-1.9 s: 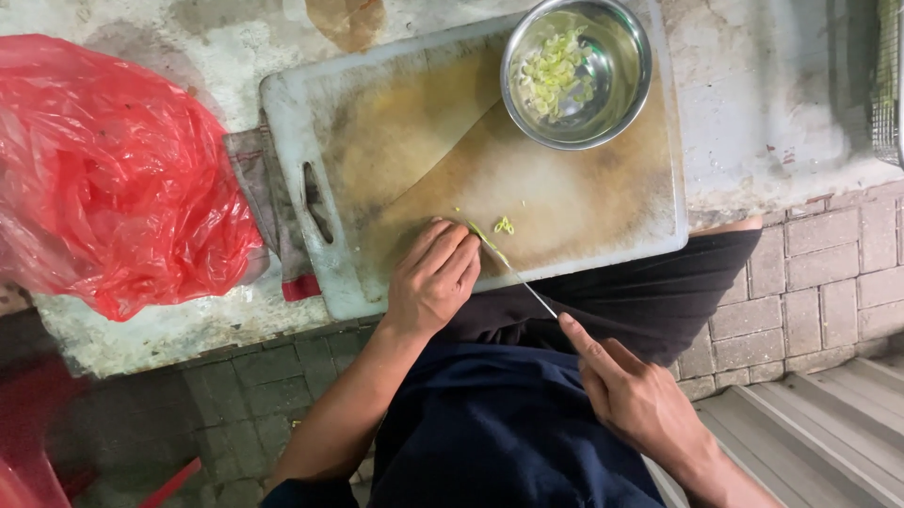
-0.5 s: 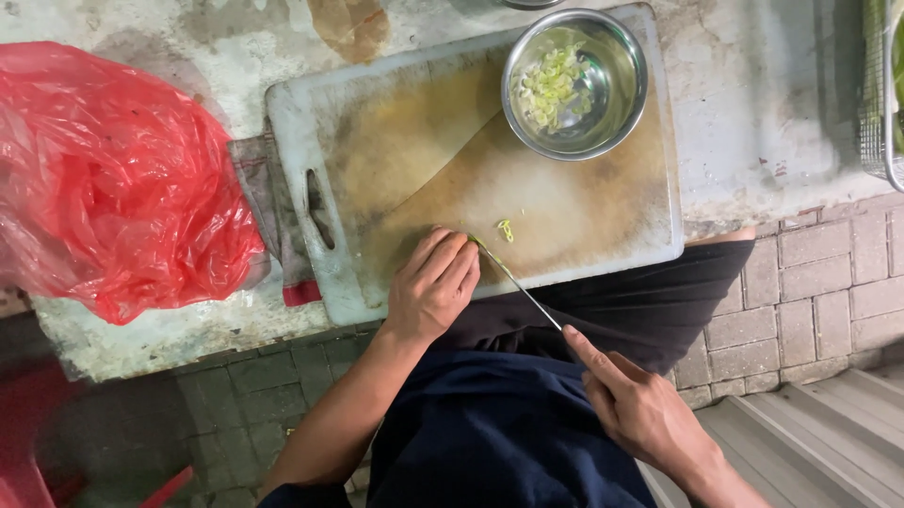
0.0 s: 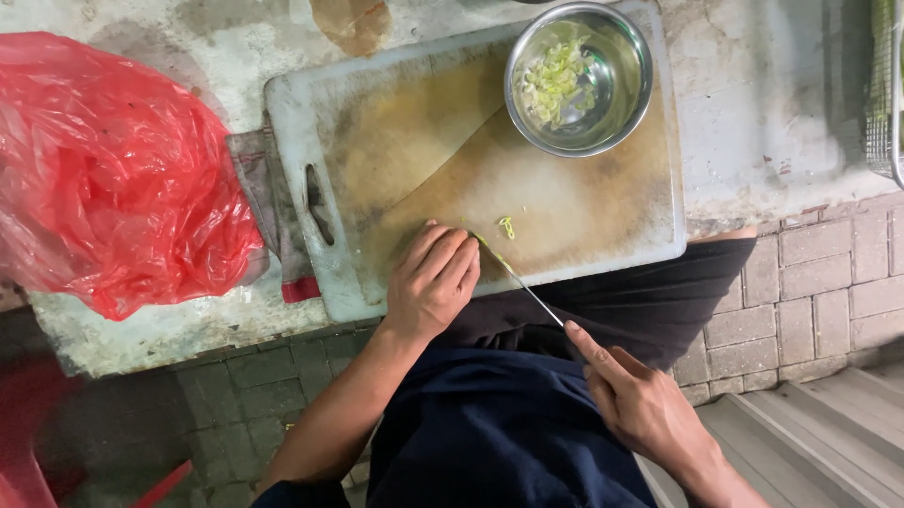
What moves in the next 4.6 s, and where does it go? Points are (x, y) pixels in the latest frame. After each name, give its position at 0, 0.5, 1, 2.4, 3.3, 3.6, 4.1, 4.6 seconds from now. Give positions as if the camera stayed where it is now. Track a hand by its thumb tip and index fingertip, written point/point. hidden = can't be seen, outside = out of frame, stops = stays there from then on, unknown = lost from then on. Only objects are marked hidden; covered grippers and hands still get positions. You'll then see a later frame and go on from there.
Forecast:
black-handled kitchen knife: (542, 305) (535, 303) (517, 280) (517, 282) (527, 293) (516, 287) (552, 289) (532, 307)
right hand: (595, 378)/(573, 324) (583, 375)/(566, 321) (571, 354)/(549, 301) (575, 357)/(552, 300) (586, 366)/(561, 313) (570, 357)/(548, 305) (600, 368)/(583, 312) (584, 376)/(562, 322)

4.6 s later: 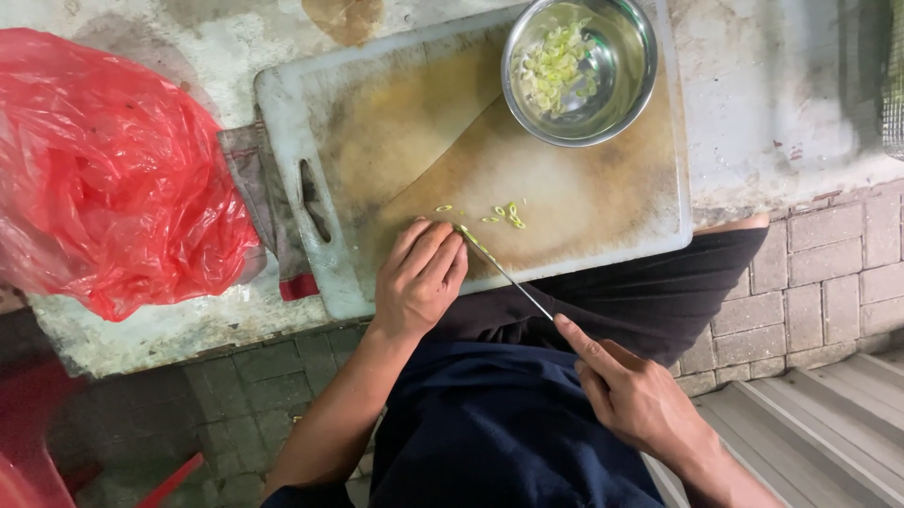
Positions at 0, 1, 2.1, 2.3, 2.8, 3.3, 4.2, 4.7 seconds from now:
black-handled kitchen knife: (534, 302) (564, 283) (603, 291) (619, 289) (711, 196) (716, 190) (601, 305) (556, 301)
bunch of green onion slices: (510, 214) (503, 214) (540, 230) (556, 225) (612, 109) (628, 108) (558, 70) (558, 70)
left hand: (454, 233)/(458, 241) (454, 233)/(456, 232) (501, 222)/(507, 215) (513, 216)/(522, 212) (567, 37)/(579, 52) (639, 204)/(667, 137) (504, 206)/(513, 190) (516, 228)/(518, 200)
right hand: (587, 371)/(564, 317) (610, 361)/(594, 309) (637, 353)/(623, 316) (655, 356)/(645, 324) (744, 273)/(730, 235) (741, 265)/(734, 223) (636, 360)/(629, 311) (585, 343)/(579, 299)

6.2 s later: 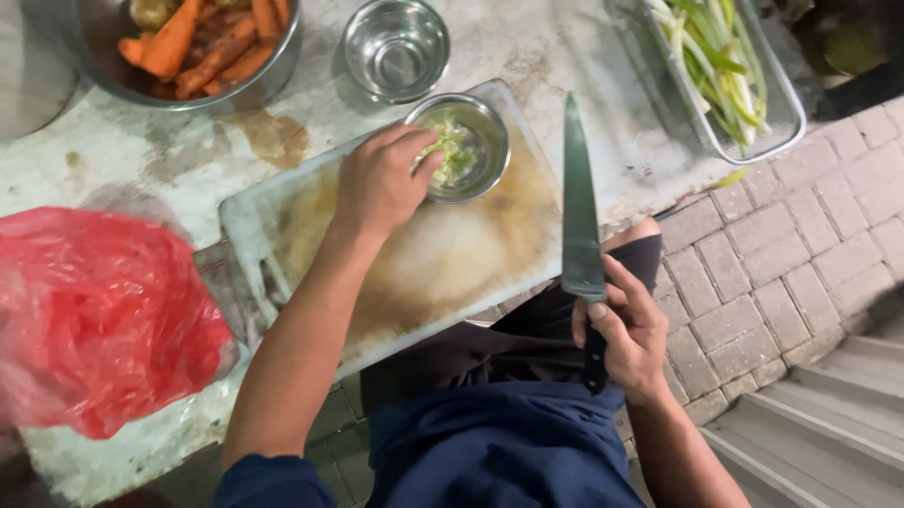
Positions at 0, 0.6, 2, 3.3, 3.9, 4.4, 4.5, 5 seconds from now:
black-handled kitchen knife: (582, 247) (556, 176) (536, 175) (546, 171) (583, 181) (497, 267) (493, 268) (490, 291)
yellow-green onion stalk: hidden hidden (783, 15) (433, 262) (426, 284) (408, 267) (410, 268) (394, 263)
left hand: (444, 157)/(436, 144) (446, 259)/(441, 255) (397, 419)/(400, 429) (415, 288)/(411, 270) (434, 294)/(422, 272) (439, 268)/(437, 260) (438, 273)/(436, 262) (421, 272)/(422, 276)
right hand: (601, 305)/(610, 256) (582, 236)/(572, 201) (805, 45)/(811, 40) (548, 266)/(566, 219) (593, 262)/(605, 209) (533, 323)/(528, 272) (525, 325)/(517, 276) (539, 350)/(521, 310)

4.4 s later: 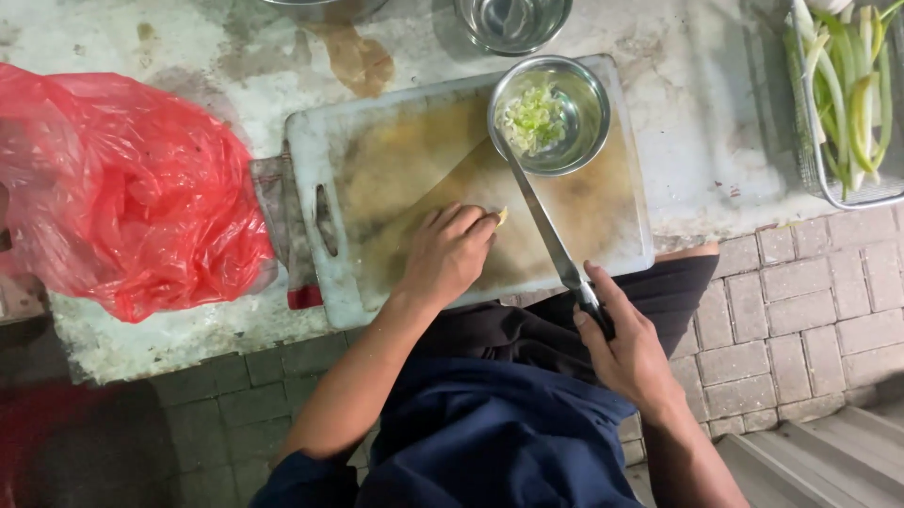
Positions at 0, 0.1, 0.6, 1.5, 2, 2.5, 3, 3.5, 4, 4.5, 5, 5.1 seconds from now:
black-handled kitchen knife: (554, 246) (549, 246) (537, 268) (551, 297) (557, 295) (692, 220) (716, 111) (731, 130) (534, 260) (518, 247) stops
yellow-green onion stalk: (487, 220) (490, 222) (481, 211) (474, 209) (469, 207) (426, 223) (426, 223) (442, 218) (495, 222) (509, 204) (491, 191) (493, 193)
yellowed onion tip: hidden hidden (502, 223) (325, 145) stops
left hand: (494, 232)/(495, 223) (493, 237)/(493, 224) (478, 231)/(478, 236) (471, 212)/(481, 223) (456, 218)/(467, 221) (487, 210)/(484, 226) (378, 156)/(378, 168) (433, 217)/(435, 211) (490, 237)/(490, 244) (493, 248)/(507, 243) (487, 246)/(507, 242) (491, 244)/(499, 247)
right hand: (583, 311)/(593, 258) (575, 311)/(581, 260) (577, 340)/(570, 295) (595, 374)/(586, 326) (610, 361)/(594, 324) (671, 295)/(703, 250) (703, 175)/(728, 131) (703, 209)/(747, 153) (568, 328)/(564, 276) (551, 312)/(538, 254) (544, 324)/(532, 266) (541, 321)/(534, 263)

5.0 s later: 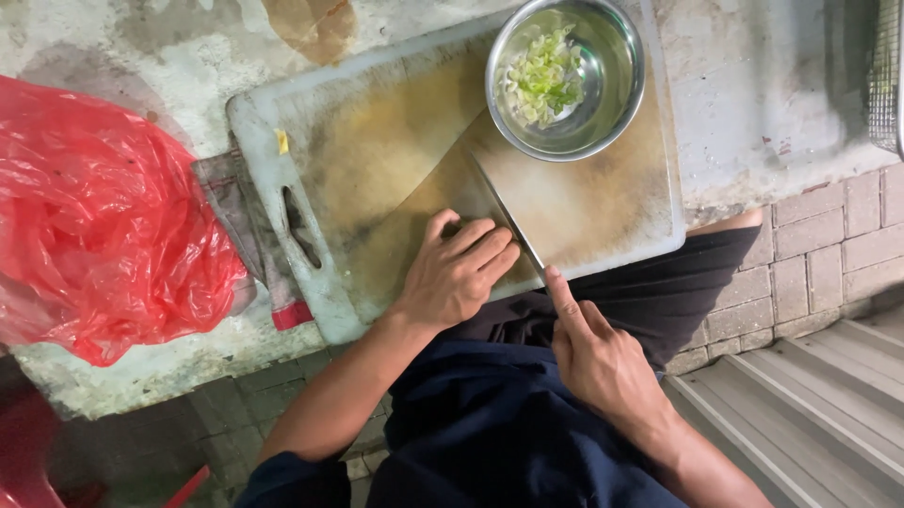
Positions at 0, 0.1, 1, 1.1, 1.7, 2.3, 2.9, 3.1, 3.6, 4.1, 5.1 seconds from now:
black-handled kitchen knife: (525, 247) (524, 241) (538, 265) (538, 265) (514, 223) (528, 246) (510, 211) (517, 224) (515, 233) (504, 201) (513, 225)
yellow-green onion stalk: (508, 237) (511, 238) (511, 251) (511, 245) (515, 269) (510, 244) (511, 270) (510, 270) (501, 247) (504, 276) (503, 255)
right hand: (564, 331)/(548, 269) (560, 325)/(551, 264) (575, 353)/(569, 279) (571, 351)/(565, 282) (554, 306)/(540, 235) (566, 337)/(556, 263) (552, 300)/(535, 223) (562, 315)/(545, 236) (554, 319)/(541, 246) (550, 291)/(533, 214) (547, 308)/(537, 239)

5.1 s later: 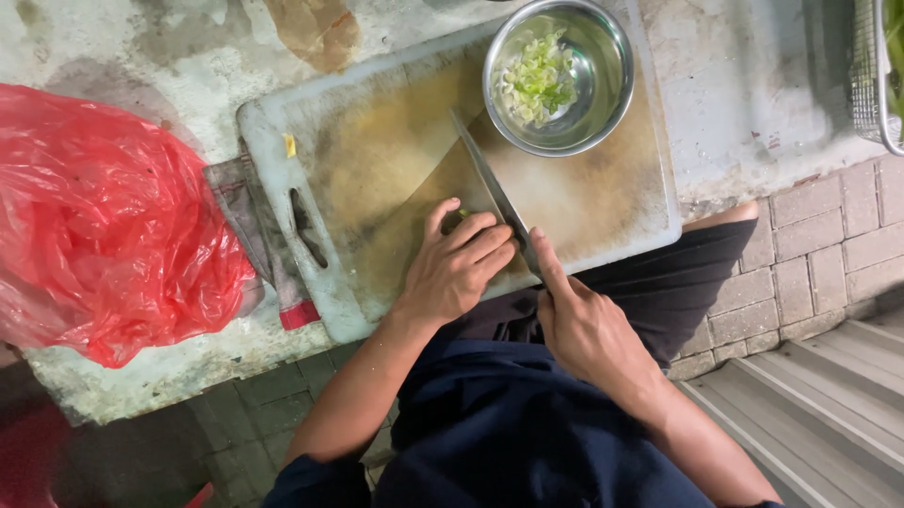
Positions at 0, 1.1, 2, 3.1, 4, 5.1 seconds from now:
black-handled kitchen knife: (513, 219) (514, 231) (515, 230) (505, 206) (494, 199) (510, 227)
left hand: (500, 248)/(510, 245) (499, 248)/(511, 237) (497, 237)/(499, 237) (492, 236)/(497, 239) (497, 236)/(491, 251) (493, 231)/(497, 236)
right hand: (549, 299)/(536, 232) (553, 315)/(538, 243) (551, 320)/(545, 242) (549, 299)/(532, 220) (536, 281)/(520, 211) (541, 310)/(540, 239)

